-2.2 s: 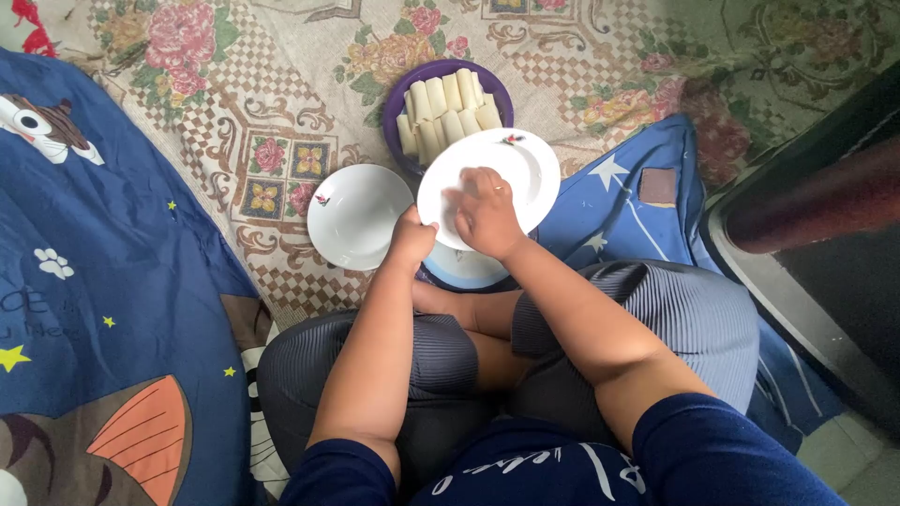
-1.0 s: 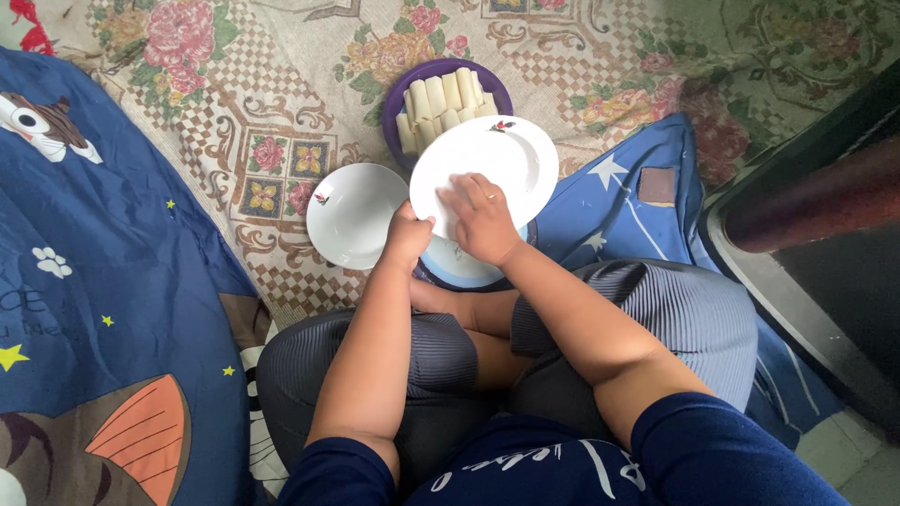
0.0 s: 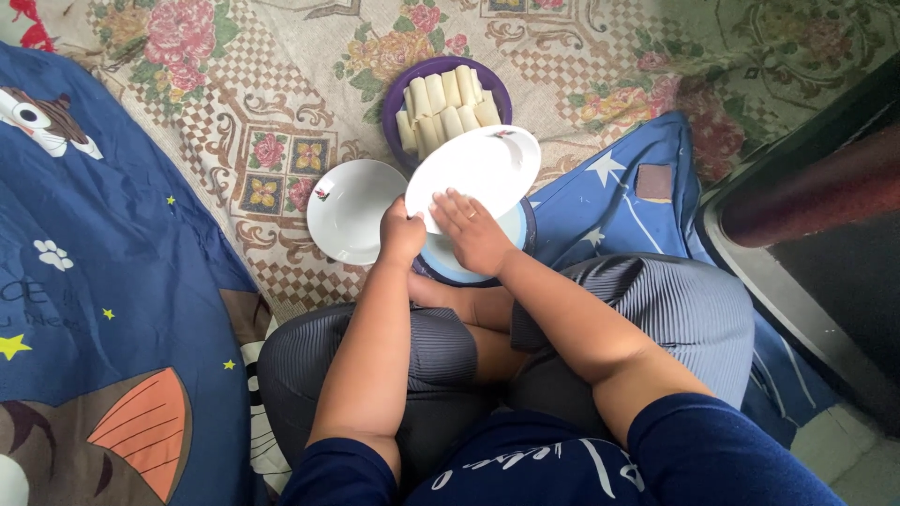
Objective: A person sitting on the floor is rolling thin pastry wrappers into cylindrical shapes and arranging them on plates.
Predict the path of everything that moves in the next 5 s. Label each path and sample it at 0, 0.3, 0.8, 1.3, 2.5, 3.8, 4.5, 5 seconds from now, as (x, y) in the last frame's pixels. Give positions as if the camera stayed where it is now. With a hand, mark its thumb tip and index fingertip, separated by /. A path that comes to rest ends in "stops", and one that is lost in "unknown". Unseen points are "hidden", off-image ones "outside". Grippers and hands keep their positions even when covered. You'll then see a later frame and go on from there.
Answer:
right hand: (456, 233)/(432, 206) (462, 226)/(450, 204) (472, 216)/(461, 184) (461, 245)/(437, 214) (498, 207)/(489, 177) (483, 215)/(472, 185) (471, 228)/(458, 207) (462, 236)/(439, 212)

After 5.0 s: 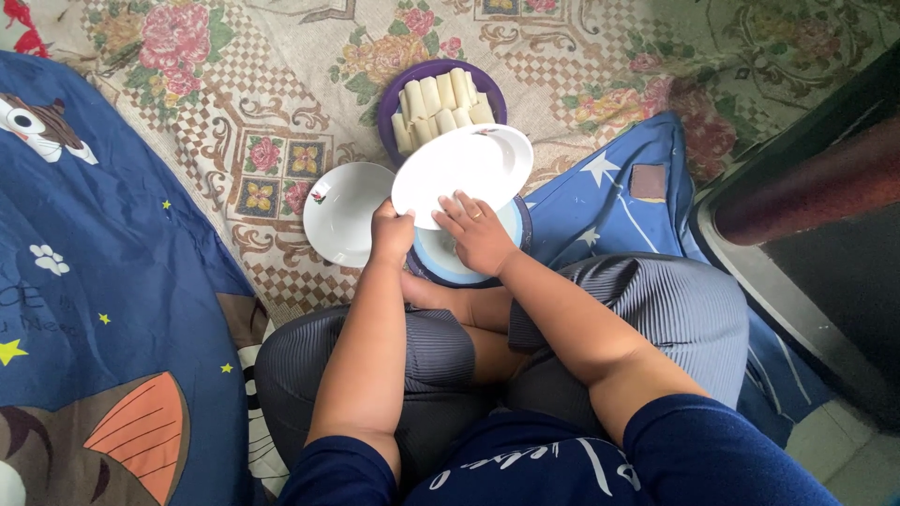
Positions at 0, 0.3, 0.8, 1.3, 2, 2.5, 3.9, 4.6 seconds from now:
right hand: (459, 235)/(436, 212) (468, 221)/(459, 197) (459, 241)/(437, 212) (462, 235)/(447, 219) (472, 225)/(451, 198) (475, 224)/(462, 208) (467, 233)/(459, 226) (475, 230)/(465, 218)

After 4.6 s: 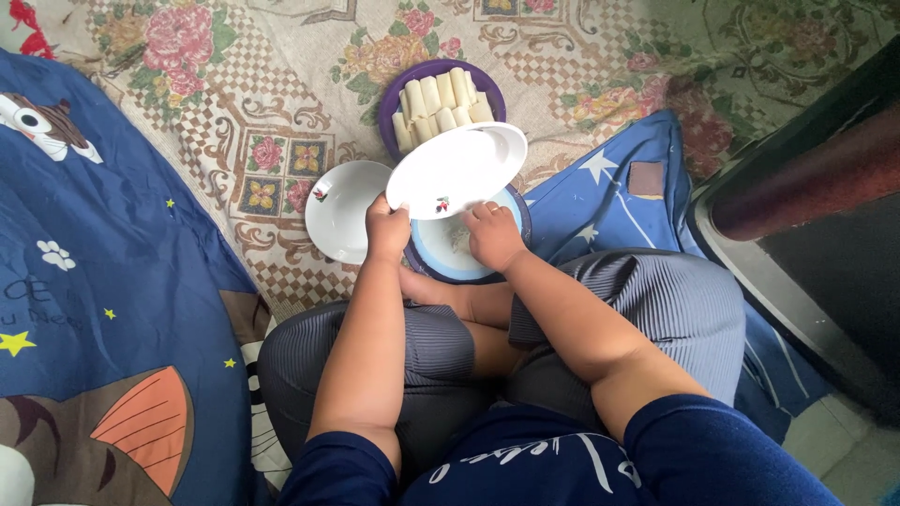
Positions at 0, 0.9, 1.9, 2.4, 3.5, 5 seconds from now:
right hand: (475, 228)/(465, 216) (476, 227)/(468, 223) (482, 217)/(469, 194) (478, 224)/(458, 197) (475, 225)/(468, 226) (475, 226)/(478, 233)

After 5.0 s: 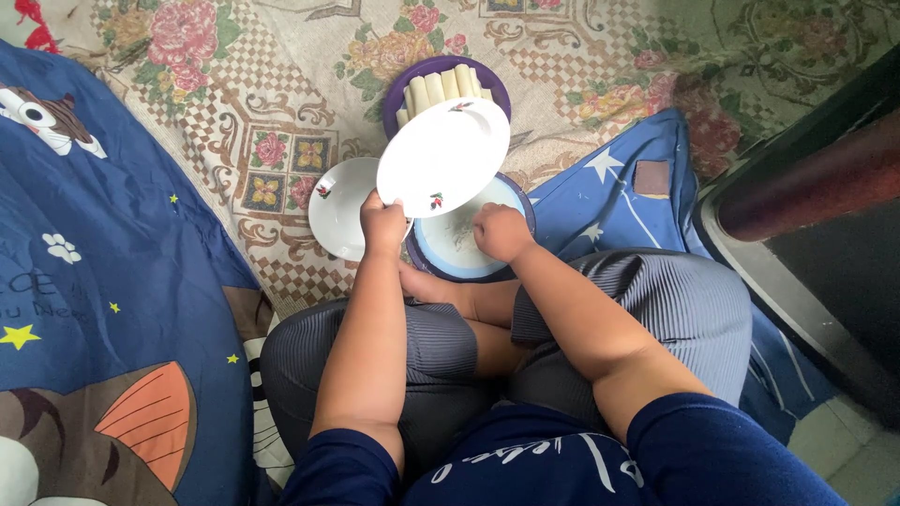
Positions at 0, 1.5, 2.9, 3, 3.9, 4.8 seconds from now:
white plate with flower motifs: (444, 157) (490, 147) (556, 148) stops
thin pastry wrapper: (460, 232) (460, 232) (460, 232) (460, 232) (466, 218) (468, 214)
left hand: (397, 198)/(389, 182) (438, 192)/(419, 190) (447, 236)/(437, 210) (444, 243)/(442, 215) (431, 229)/(445, 225) (430, 230)/(424, 232)
right hand: (477, 223)/(480, 230) (525, 176)/(525, 175) (485, 219)/(479, 212) (478, 222)/(473, 210) (492, 226)/(484, 219) (502, 220)/(513, 217)

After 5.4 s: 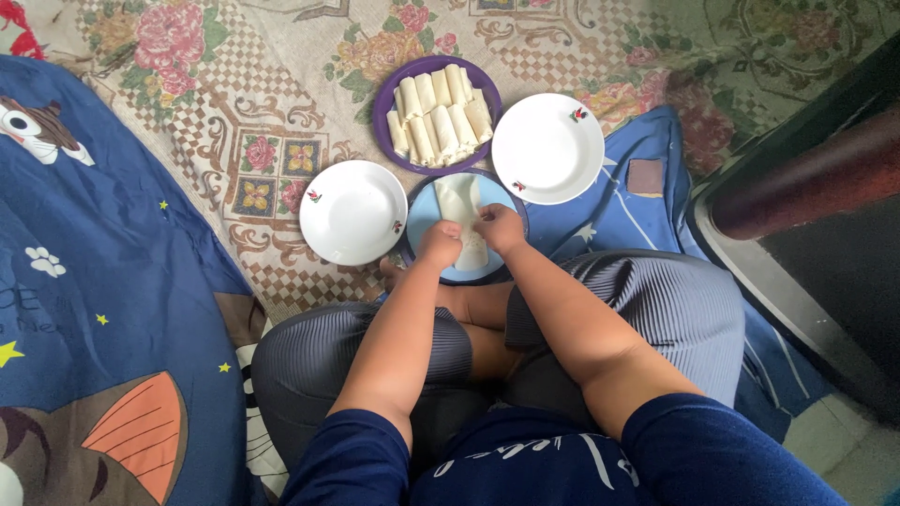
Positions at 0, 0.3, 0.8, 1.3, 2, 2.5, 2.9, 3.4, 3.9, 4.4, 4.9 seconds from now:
left hand: (456, 242)/(459, 231) (457, 244)/(461, 233) (451, 262)/(452, 244) (450, 263)/(453, 244) (452, 275)/(459, 254) (458, 280)/(458, 285) (457, 273)/(456, 273) (452, 259)/(456, 261) (459, 265)/(459, 260) (461, 262)/(458, 255) (460, 253)/(452, 242)
right hand: (478, 226)/(481, 216) (465, 238)/(463, 235) (472, 254)/(469, 246) (484, 252)/(472, 243) (483, 271)/(469, 251) (489, 277)/(470, 250) (487, 285)/(471, 250) (480, 267)/(472, 255) (474, 267)/(474, 261) (471, 260)/(472, 255) (480, 253)/(479, 227)

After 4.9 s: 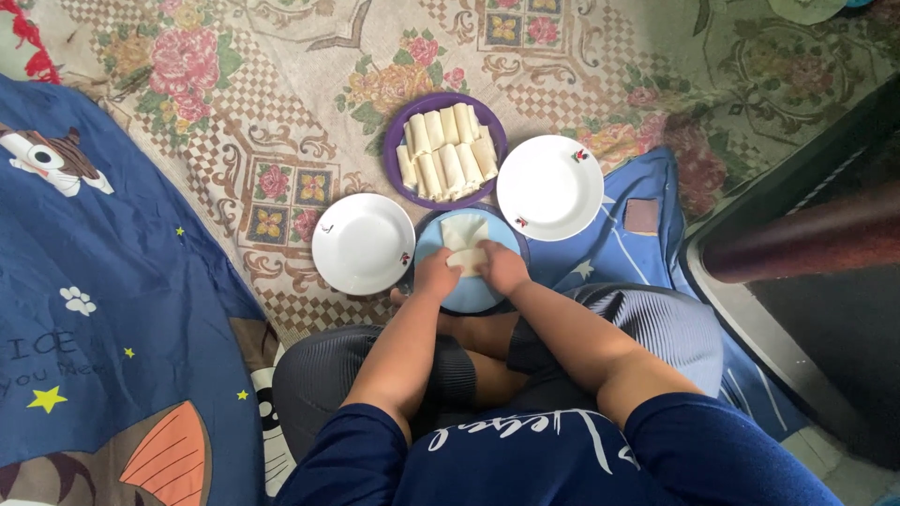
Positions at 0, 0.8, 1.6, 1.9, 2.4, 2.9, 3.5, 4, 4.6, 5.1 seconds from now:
thin pastry wrapper: (465, 247) (465, 243) (463, 254) (464, 254) (465, 257) (465, 262) (464, 263) (466, 260) (466, 264) (460, 266)
right hand: (479, 266)/(478, 241) (474, 277)/(484, 264) (477, 268)/(480, 264) (478, 266)/(483, 267) (479, 271)/(485, 270) (477, 268)/(481, 264) (475, 273)/(476, 263) (475, 271)/(471, 260) (471, 271)/(475, 267) (473, 274)/(477, 269)

